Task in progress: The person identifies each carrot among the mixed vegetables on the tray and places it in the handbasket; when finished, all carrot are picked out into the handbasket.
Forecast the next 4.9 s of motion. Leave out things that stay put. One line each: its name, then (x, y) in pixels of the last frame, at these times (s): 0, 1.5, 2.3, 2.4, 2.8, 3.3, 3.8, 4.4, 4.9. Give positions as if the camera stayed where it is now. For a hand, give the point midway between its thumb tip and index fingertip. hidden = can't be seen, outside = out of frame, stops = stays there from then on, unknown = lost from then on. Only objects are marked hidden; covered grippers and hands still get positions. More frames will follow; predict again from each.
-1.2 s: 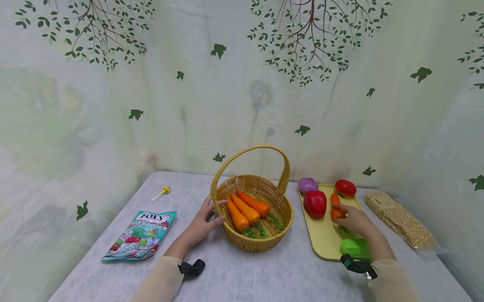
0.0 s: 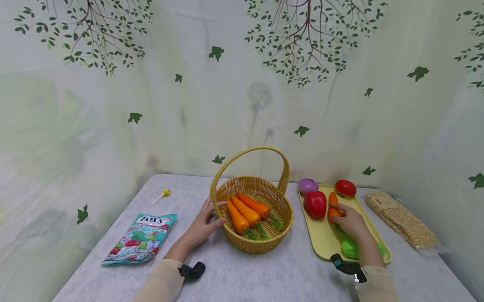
orange carrot with green leaves: (334, 206) (325, 190) (308, 200) (308, 200) (311, 199) (293, 200) (280, 202) (270, 204) (263, 203)
right hand: (324, 210) (319, 195) (306, 202) (307, 202) (311, 200) (292, 204) (277, 204) (265, 206) (260, 204)

